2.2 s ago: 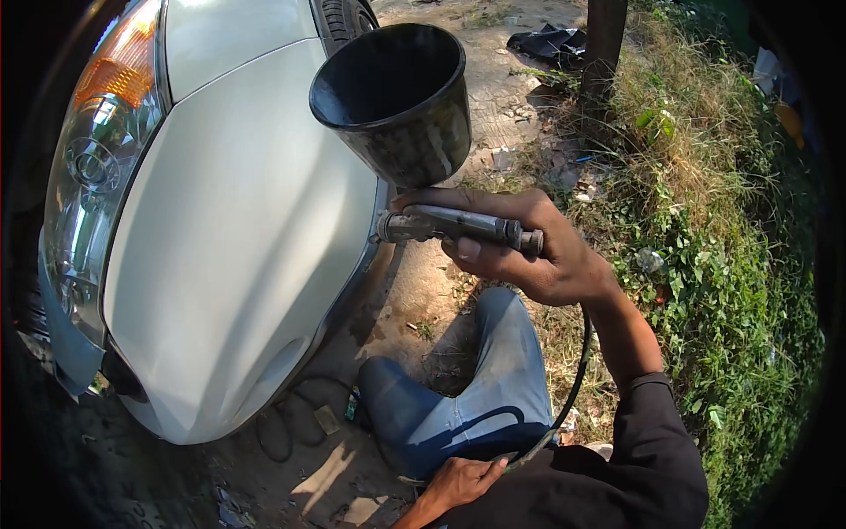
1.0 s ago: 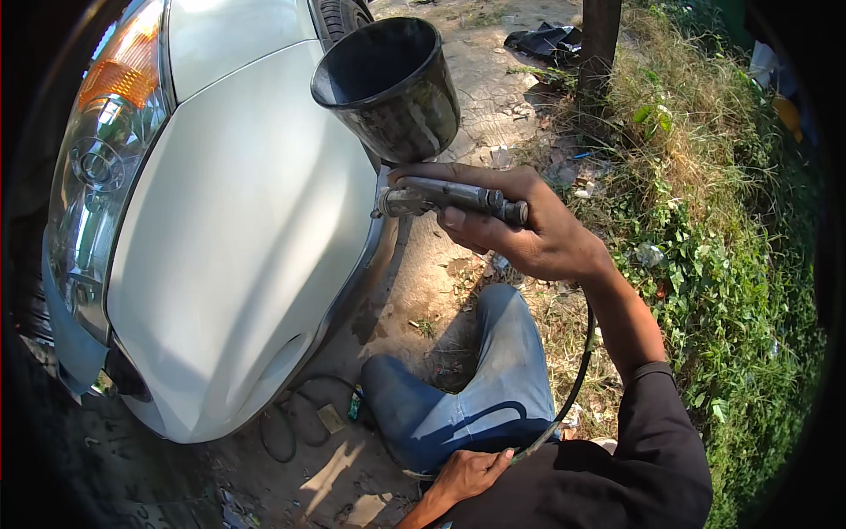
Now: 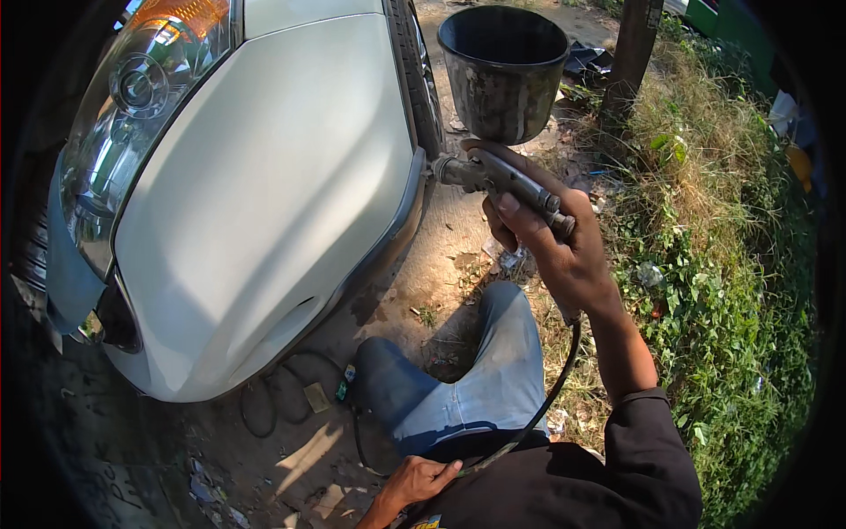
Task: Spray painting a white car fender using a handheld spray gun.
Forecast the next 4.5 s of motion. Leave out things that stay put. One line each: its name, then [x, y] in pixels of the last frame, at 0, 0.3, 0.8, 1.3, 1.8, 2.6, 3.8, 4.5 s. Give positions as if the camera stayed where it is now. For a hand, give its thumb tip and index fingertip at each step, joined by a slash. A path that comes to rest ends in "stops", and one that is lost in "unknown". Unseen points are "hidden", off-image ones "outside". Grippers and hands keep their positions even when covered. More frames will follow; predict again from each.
metal spray gun with black paint cup: [496, 169] [416, 275] [486, 199] [430, 292] [504, 227] [437, 295] [563, 273] [532, 282]
black and green air hose: [509, 447] [493, 470] [493, 468] [492, 478] [492, 472] [492, 478] [509, 453] [503, 453]
left hand: [460, 466]/[444, 478] [442, 489]/[425, 500] [445, 483]/[431, 493] [441, 493]/[429, 500] [441, 489]/[424, 498] [441, 493]/[425, 501] [555, 358]/[571, 350] [540, 356]/[556, 347]
right hand: [497, 203]/[480, 149] [437, 314]/[404, 250] [482, 233]/[468, 181] [442, 326]/[418, 265] [498, 255]/[484, 202] [453, 331]/[427, 270] [567, 314]/[562, 257] [533, 313]/[527, 257]

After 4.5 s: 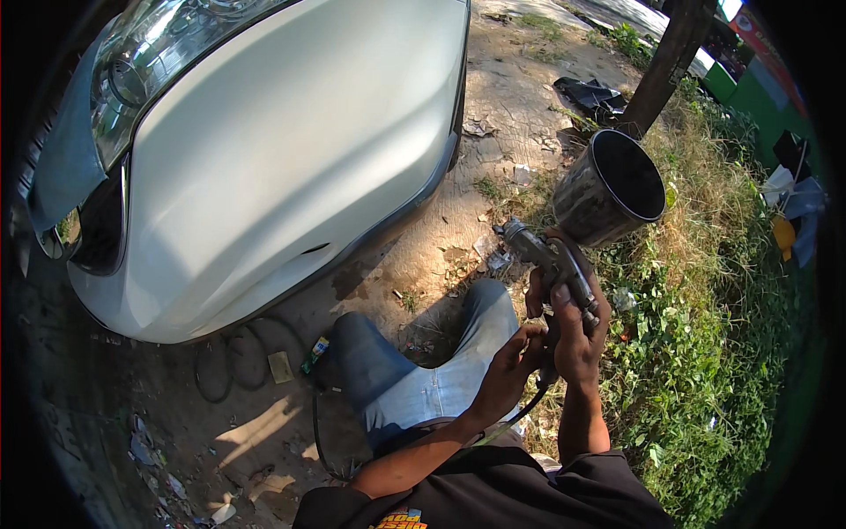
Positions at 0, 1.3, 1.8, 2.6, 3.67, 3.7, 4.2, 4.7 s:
metal spray gun with black paint cup: [558, 258] [466, 233] [558, 176] [475, 220] [439, 227] [447, 220] [567, 127] [457, 209]
black and green air hose: [492, 434] [444, 467] [449, 463] [452, 471] [450, 469] [450, 469] [462, 453] [453, 470]
left hand: [537, 340]/[550, 336] [383, 475]/[365, 490] [391, 470]/[368, 488] [389, 478]/[364, 493] [388, 478]/[362, 495] [388, 477]/[363, 493] [400, 462]/[376, 482] [394, 473]/[374, 490]
right hand: [557, 283]/[554, 237] [468, 267]/[455, 212] [559, 203]/[551, 163] [478, 252]/[466, 200] [448, 276]/[427, 212] [453, 265]/[434, 204] [566, 146]/[548, 124] [471, 244]/[453, 178]

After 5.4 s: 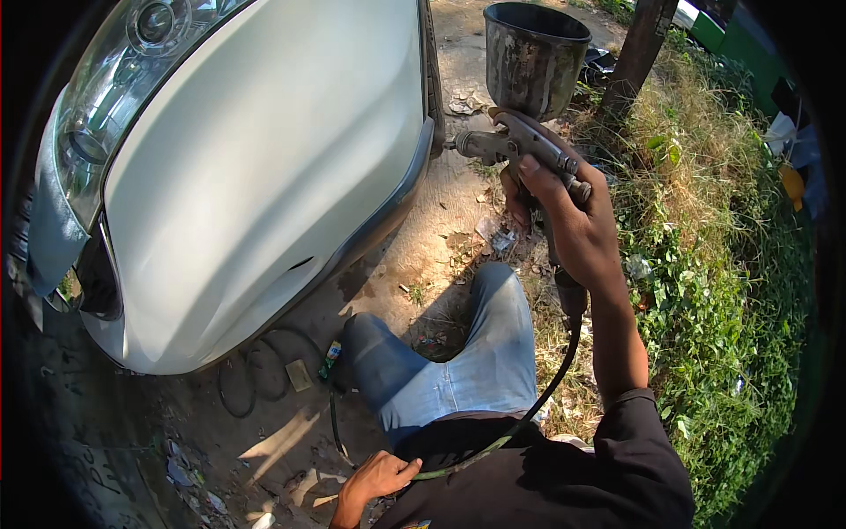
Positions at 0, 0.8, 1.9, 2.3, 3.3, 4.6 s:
metal spray gun with black paint cup: [521, 139] [451, 233] [411, 284] [431, 261] [454, 239] [381, 302]
black and green air hose: [482, 454] [475, 464] [452, 472] [458, 466] [466, 463] [439, 473]
left hand: [422, 463]/[403, 483] [417, 472]/[396, 491] [385, 485]/[365, 502] [388, 480]/[370, 497] [395, 476]/[375, 492] [358, 479]/[350, 493]
right hand: [518, 161]/[503, 122] [467, 270]/[445, 219] [420, 312]/[400, 259] [435, 290]/[417, 242] [453, 264]/[440, 220] [384, 331]/[368, 281]

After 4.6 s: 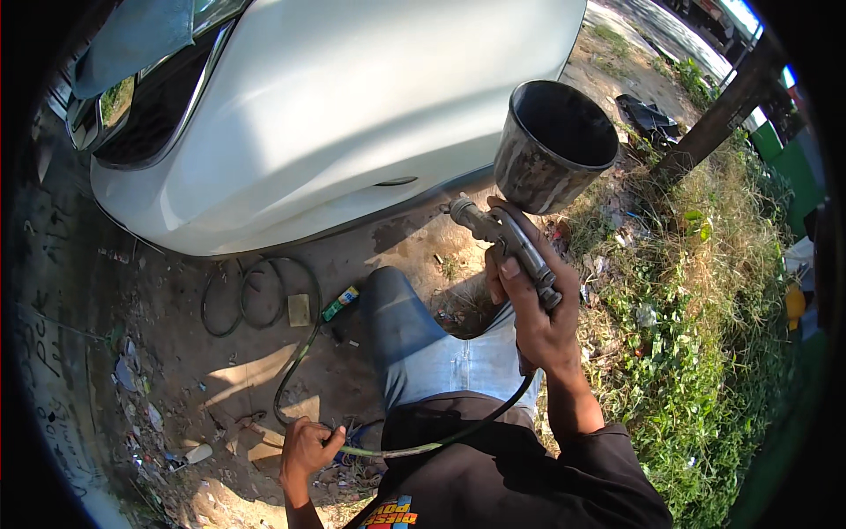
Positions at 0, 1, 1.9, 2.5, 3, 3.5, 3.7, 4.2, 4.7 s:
metal spray gun with black paint cup: [509, 234] [450, 241] [543, 195] [550, 177] [626, 176] [452, 257] [472, 233] [673, 226] [662, 295]
black and green air hose: [430, 447] [429, 450] [436, 441] [442, 439] [457, 431] [427, 451] [429, 448] [472, 424] [485, 420]
left hand: [344, 432]/[328, 445] [342, 433]/[326, 446] [348, 424]/[335, 437] [355, 424]/[338, 438] [365, 413]/[346, 429] [343, 431]/[330, 445] [342, 426]/[327, 441] [382, 415]/[360, 430] [404, 405]/[376, 422]
right hand: [503, 262]/[499, 212] [459, 277]/[449, 214] [541, 225]/[538, 173] [547, 210]/[544, 157] [624, 198]/[615, 172] [459, 290]/[450, 217] [472, 278]/[465, 210] [666, 252]/[660, 234] [658, 316]/[649, 309]

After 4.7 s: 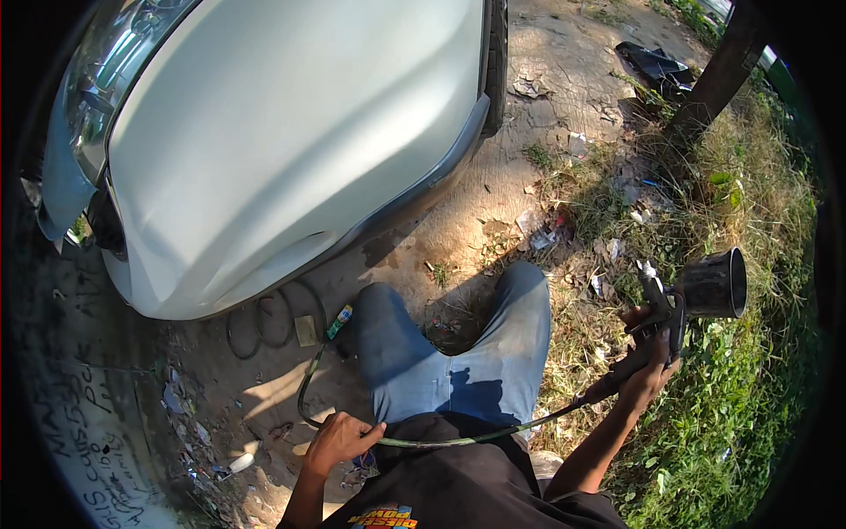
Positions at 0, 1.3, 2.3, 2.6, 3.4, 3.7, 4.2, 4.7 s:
metal spray gun with black paint cup: [671, 304] [653, 300] [653, 274] [671, 259] [694, 234] [692, 232] [661, 262] [605, 286]
black and green air hose: [469, 440] [479, 430] [487, 427] [484, 424] [477, 422] [475, 423] [479, 426] [469, 429]
left hand: [384, 428]/[363, 441] [414, 418]/[388, 434] [408, 424]/[391, 438] [405, 423]/[386, 432] [390, 414]/[376, 424] [390, 418]/[374, 427] [395, 418]/[379, 431] [400, 412]/[377, 430]
right hand: [664, 334]/[656, 320] [650, 324]/[652, 321] [644, 301]/[651, 293] [660, 285]/[662, 252] [683, 268]/[695, 214] [682, 267]/[692, 213] [649, 289]/[659, 248] [594, 313]/[606, 298]

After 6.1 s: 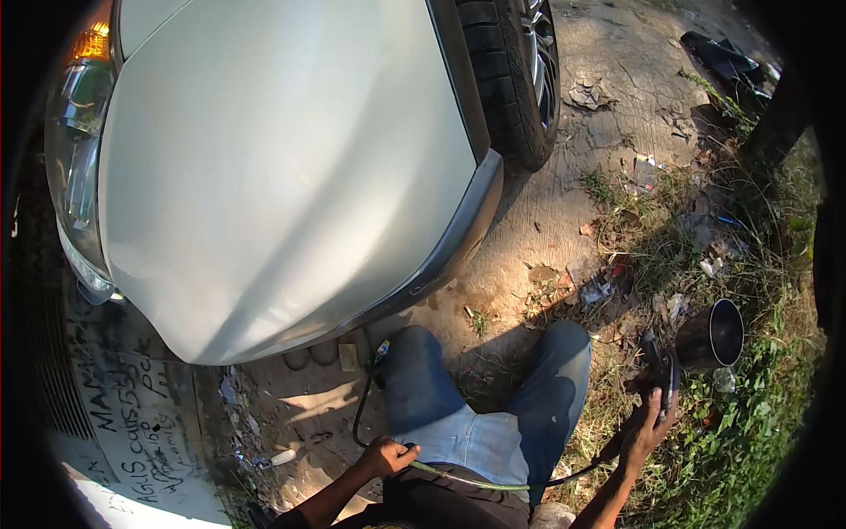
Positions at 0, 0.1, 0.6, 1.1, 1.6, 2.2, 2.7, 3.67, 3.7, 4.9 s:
metal spray gun with black paint cup: [668, 364] [673, 364] [758, 388] [627, 507] [403, 495] [435, 472] [485, 475] [679, 308] [676, 296] [571, 327]
black and green air hose: [489, 485] [486, 483] [493, 487] [470, 496] [465, 474] [441, 467] [443, 471] [435, 420] [432, 415] [436, 430]
left hand: [418, 452]/[394, 463] [420, 452]/[398, 462] [412, 462]/[396, 472] [395, 467]/[383, 472] [395, 453]/[386, 459] [394, 453]/[383, 459] [390, 452]/[379, 459] [328, 398]/[319, 402] [327, 395]/[318, 399] [365, 422]/[370, 416]
right hand: [656, 394]/[663, 380] [660, 397]/[669, 382] [725, 440]/[736, 400] outside/[642, 484] [402, 516]/[400, 492] [412, 506]/[403, 506] [455, 491]/[454, 482] [646, 311]/[649, 283] [647, 296]/[651, 270] [553, 337]/[559, 326]

